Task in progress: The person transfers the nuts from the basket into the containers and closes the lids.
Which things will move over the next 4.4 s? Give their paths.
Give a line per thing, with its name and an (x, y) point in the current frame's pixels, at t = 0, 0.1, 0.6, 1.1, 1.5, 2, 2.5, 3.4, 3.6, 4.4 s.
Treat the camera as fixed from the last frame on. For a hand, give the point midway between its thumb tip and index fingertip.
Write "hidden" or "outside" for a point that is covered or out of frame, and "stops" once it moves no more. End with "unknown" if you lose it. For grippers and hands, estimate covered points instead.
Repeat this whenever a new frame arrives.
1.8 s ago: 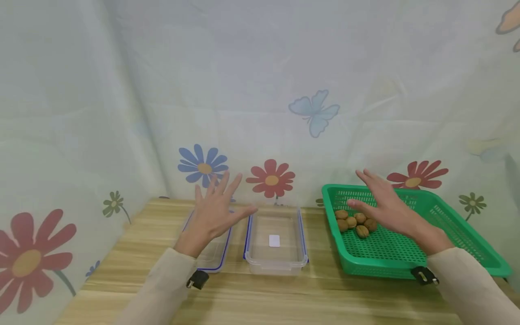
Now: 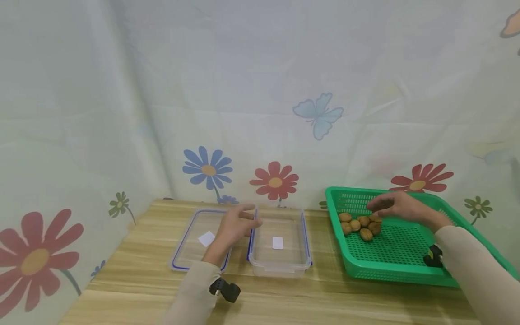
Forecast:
brown walnut: (375, 228) (375, 228) (375, 228) (375, 230) (376, 231) (374, 222) (368, 209) (335, 196) (327, 196) (294, 212)
right hand: (362, 210) (362, 212) (364, 222) (364, 227) (366, 227) (364, 219) (358, 205) (328, 193) (320, 194) (289, 209)

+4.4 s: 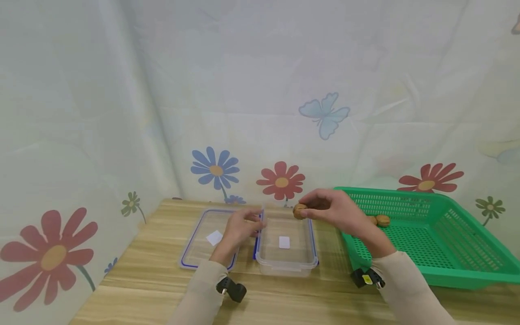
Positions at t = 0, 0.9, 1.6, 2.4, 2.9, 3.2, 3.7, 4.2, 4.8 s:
brown walnut: (300, 211) (282, 232) (276, 243) (270, 254) (270, 255) stops
right hand: (295, 208) (277, 227) (270, 239) (263, 251) (264, 251) (265, 252) (265, 253) (265, 253) (269, 236)

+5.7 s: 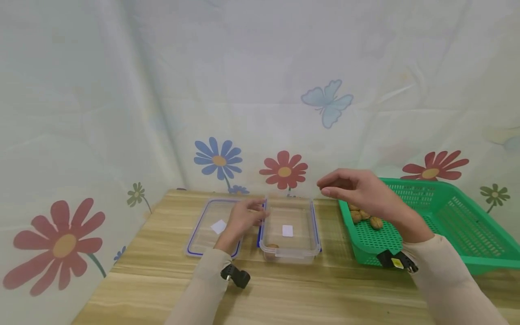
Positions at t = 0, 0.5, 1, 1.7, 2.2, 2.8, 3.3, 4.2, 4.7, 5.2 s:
brown walnut: (376, 222) (376, 222) (376, 222) (376, 222) (376, 222) (376, 222) (377, 222) (373, 213) (363, 187) (352, 176)
right hand: (315, 189) (342, 175) (359, 175) (359, 190) (360, 196) (366, 214) (368, 218) (361, 209) (355, 185) (346, 174)

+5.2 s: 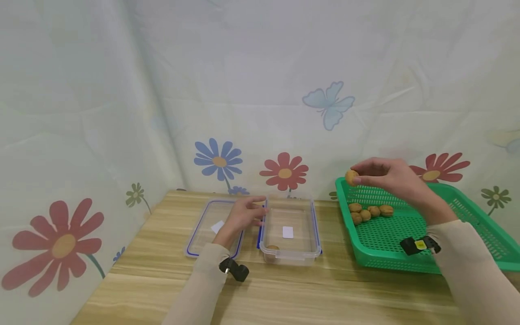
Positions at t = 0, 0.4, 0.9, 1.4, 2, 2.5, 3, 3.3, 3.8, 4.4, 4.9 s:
brown walnut: (352, 178) (336, 185) (308, 202) (291, 222) (297, 234) (295, 242) (296, 260) stops
right hand: (346, 176) (330, 182) (303, 200) (285, 219) (282, 230) (280, 237) (283, 229) (299, 208) (326, 184) (352, 175) (363, 180)

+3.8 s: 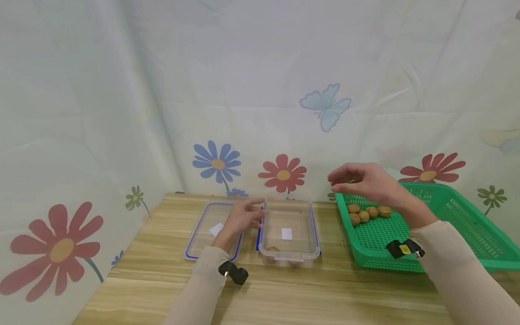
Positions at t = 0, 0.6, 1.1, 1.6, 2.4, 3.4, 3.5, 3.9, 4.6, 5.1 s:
brown walnut: (384, 211) (384, 211) (384, 211) (384, 211) (384, 211) (386, 216) (386, 216) (379, 203) (364, 184) (351, 181)
right hand: (324, 185) (350, 175) (361, 181) (370, 189) (375, 203) (379, 214) (378, 213) (371, 201) (356, 184) (346, 181)

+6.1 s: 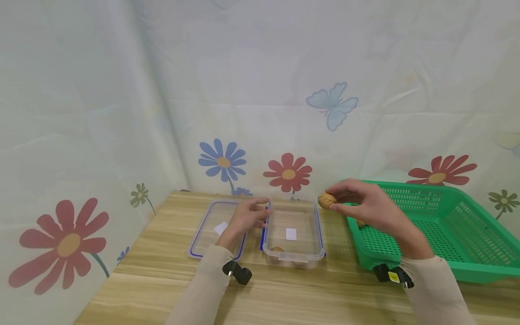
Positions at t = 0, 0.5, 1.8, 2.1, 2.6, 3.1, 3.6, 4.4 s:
brown walnut: (327, 200) (309, 215) (290, 247) (290, 252) stops
right hand: (321, 199) (304, 214) (285, 244) (285, 244) (292, 231) (308, 216) (338, 192) (360, 181)

